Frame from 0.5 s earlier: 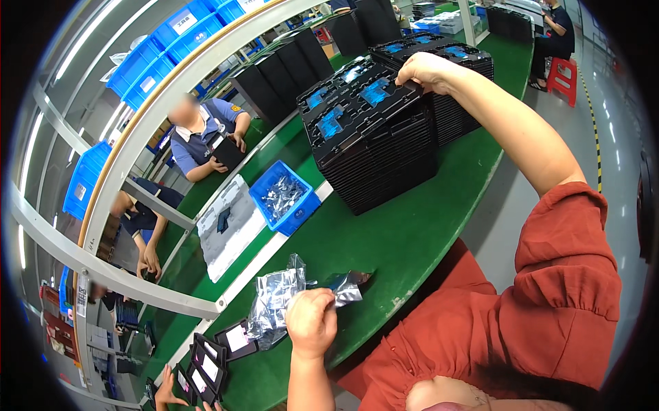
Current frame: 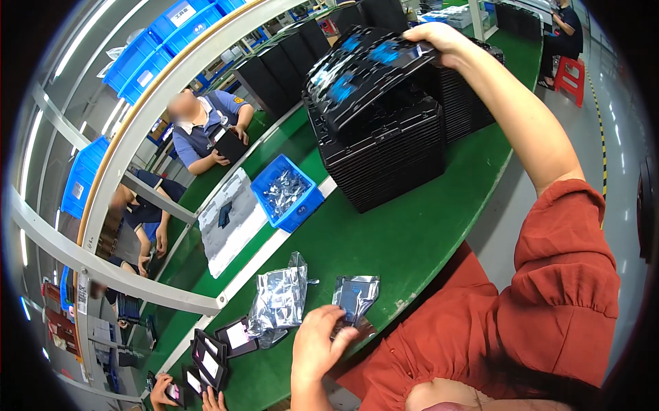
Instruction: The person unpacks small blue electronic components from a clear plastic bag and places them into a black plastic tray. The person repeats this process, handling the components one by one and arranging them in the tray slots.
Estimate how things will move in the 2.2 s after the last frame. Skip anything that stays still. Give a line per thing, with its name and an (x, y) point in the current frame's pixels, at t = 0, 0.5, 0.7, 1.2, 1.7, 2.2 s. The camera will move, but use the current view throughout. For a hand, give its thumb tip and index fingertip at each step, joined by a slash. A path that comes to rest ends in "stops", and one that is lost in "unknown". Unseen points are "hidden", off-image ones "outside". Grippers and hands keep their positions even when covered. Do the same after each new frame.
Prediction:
black plastic tray with blue components: (366, 70) (433, 40) (434, 41) (436, 42) (436, 42) hidden
clear anti-static bag with blue component: (352, 303) (357, 308) (357, 309) (361, 303) (331, 285) (329, 317)
left hand: (354, 328)/(340, 311) (337, 297)/(331, 296) (337, 296)/(331, 295) (334, 291)/(333, 292) (307, 273)/(308, 268) (317, 288)/(317, 289)
right hand: (405, 36)/(402, 40) (472, 23)/(469, 27) (477, 34)/(475, 33) (483, 29)/(480, 22) (333, 266)/(321, 254) (320, 290)/(327, 282)

